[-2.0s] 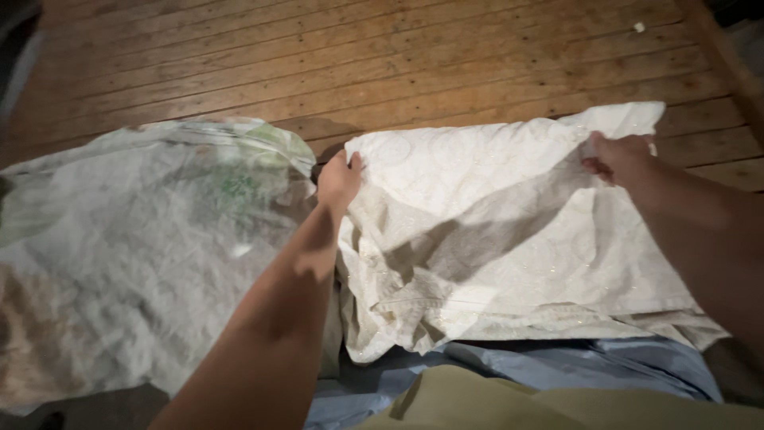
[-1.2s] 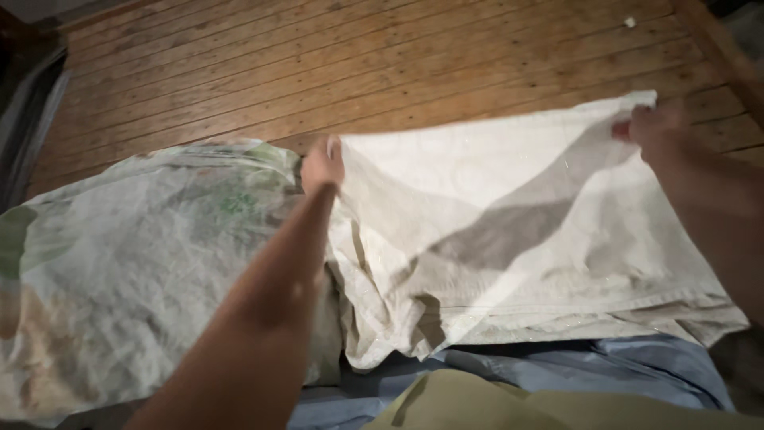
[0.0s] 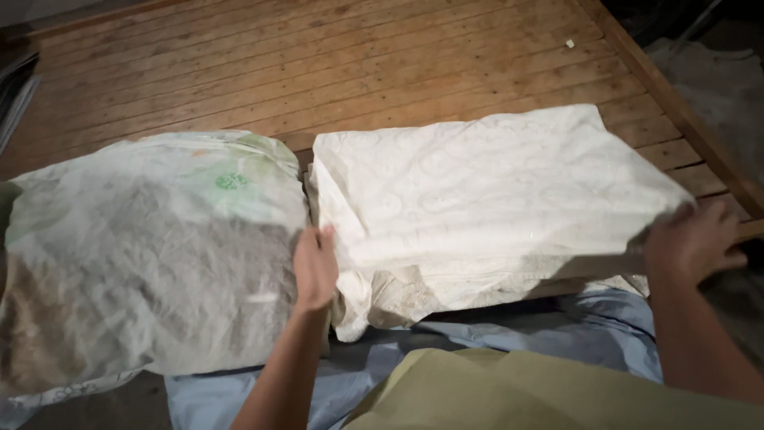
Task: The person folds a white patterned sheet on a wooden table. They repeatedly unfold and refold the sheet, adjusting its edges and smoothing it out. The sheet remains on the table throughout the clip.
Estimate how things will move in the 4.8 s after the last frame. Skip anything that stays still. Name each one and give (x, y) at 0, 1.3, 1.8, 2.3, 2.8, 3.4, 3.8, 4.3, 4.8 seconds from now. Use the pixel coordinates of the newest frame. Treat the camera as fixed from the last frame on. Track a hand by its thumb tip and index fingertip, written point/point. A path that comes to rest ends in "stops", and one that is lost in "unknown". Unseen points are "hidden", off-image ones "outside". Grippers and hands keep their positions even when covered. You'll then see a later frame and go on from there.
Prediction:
white patterned sheet: (483, 213) (472, 212) (501, 136) (474, 190) (478, 199) (477, 201) (482, 201) (479, 201) (472, 204)
left hand: (331, 230)/(330, 241) (375, 247)/(387, 246) (368, 203)/(366, 187) (387, 275)/(393, 284) (360, 237)/(342, 237) (372, 231)/(350, 207) (357, 210)/(338, 200) (336, 181)/(339, 179) (366, 215)/(352, 219)
right hand: (678, 213)/(702, 211) (621, 206)/(615, 186) (680, 109)/(676, 101) (583, 224)/(597, 194) (395, 312)/(389, 269) (361, 296)/(389, 239) (417, 239)/(415, 240) (423, 199)/(421, 210) (413, 204)/(417, 226)

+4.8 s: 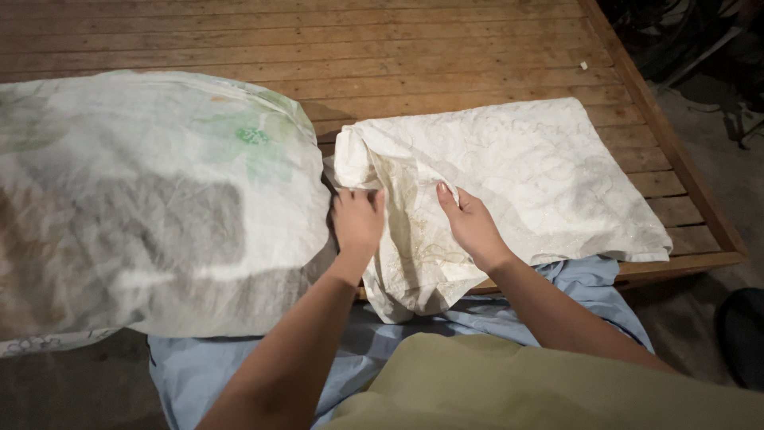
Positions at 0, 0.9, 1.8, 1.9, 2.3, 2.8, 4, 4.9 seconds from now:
left hand: (381, 196)/(364, 198) (362, 177)/(352, 173) (441, 231)/(429, 231) (462, 239)/(448, 239) (442, 235)/(442, 241) (397, 204)/(399, 201) (454, 237)/(446, 239) (403, 247)/(403, 213)
right hand: (439, 189)/(436, 212) (476, 181)/(475, 163) (485, 177)/(482, 156) (486, 182)/(489, 153) (473, 214)/(469, 185) (523, 180)/(515, 156) (530, 164)/(519, 164) (517, 174)/(514, 133)

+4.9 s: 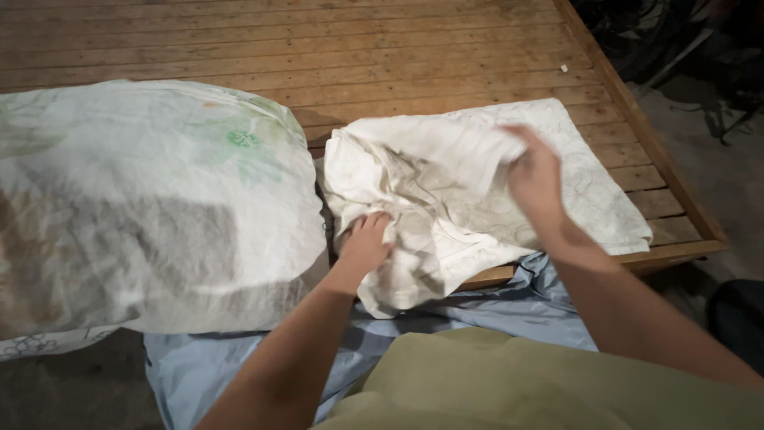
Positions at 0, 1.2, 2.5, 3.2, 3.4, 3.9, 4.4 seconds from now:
left hand: (393, 246)/(392, 213) (394, 277)/(399, 259) (360, 251)/(351, 248) (351, 222)/(358, 203) (318, 225)/(320, 207) (398, 235)/(403, 214) (405, 250)/(405, 229)
right hand: (498, 168)/(493, 130) (542, 131)/(532, 112) (559, 109)/(552, 99) (565, 123)/(555, 113) (577, 121)/(570, 107) (550, 129)/(544, 118) (553, 130)/(548, 118)

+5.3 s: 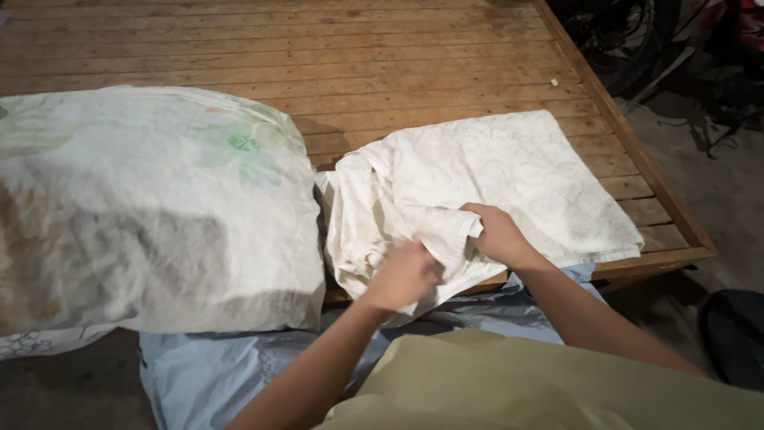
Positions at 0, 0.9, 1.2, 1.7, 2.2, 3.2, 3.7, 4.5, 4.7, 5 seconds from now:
left hand: (428, 278)/(433, 269) (388, 269)/(381, 238) (399, 281)/(405, 253) (378, 237)/(362, 231) (381, 257)/(368, 244) (408, 239)/(397, 223) (398, 242)/(384, 223) (339, 225)/(338, 222) (340, 183)/(340, 194) (359, 173)/(353, 179)
right hand: (468, 235)/(457, 216) (418, 302)/(410, 254) (408, 295)/(391, 230) (417, 272)/(405, 230) (402, 277)/(399, 242) (418, 245)/(408, 245) (407, 237)/(408, 222) (432, 259)/(404, 238) (426, 297)/(400, 296) (409, 248)/(412, 218)

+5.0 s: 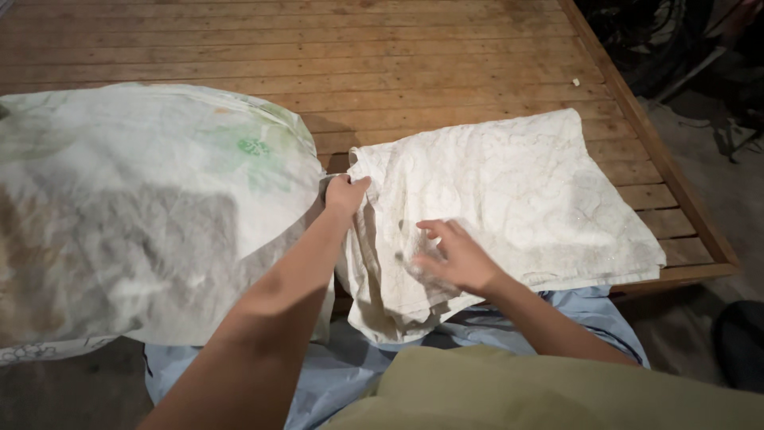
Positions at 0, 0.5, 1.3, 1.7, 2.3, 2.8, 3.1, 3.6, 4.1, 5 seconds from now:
left hand: (367, 176)/(361, 182) (346, 153)/(347, 146) (390, 253)/(360, 251) (380, 266)/(372, 259) (372, 257)/(369, 256) (370, 251)/(354, 246) (369, 267)/(364, 266) (355, 288)/(330, 260) (410, 239)/(410, 219) (352, 180)/(348, 174)
right hand: (419, 261)/(422, 228) (420, 259)/(419, 253) (428, 306)/(417, 292) (447, 284)/(441, 278) (420, 284)/(419, 261) (446, 242)/(442, 233) (452, 233)/(448, 221) (481, 191)/(481, 176) (416, 261)/(427, 220) (513, 205)/(512, 179)

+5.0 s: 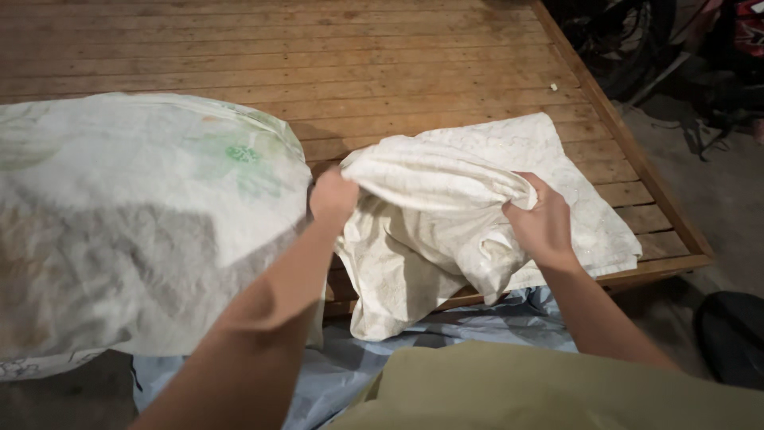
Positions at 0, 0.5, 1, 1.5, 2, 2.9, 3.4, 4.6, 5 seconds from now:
left hand: (346, 182)/(343, 176) (377, 213)/(335, 183) (387, 280)/(392, 275) (404, 323)/(415, 275) (380, 288)/(339, 265) (361, 289)/(354, 296) (365, 291)/(369, 306) (354, 291)/(373, 300) (346, 301)/(349, 300)
right hand: (506, 203)/(504, 178) (488, 196)/(490, 165) (486, 165)/(491, 135) (485, 149)/(489, 123) (452, 211)/(453, 184) (433, 252)/(433, 223) (437, 250)/(438, 223) (403, 289)/(399, 261) (432, 250)/(427, 238)

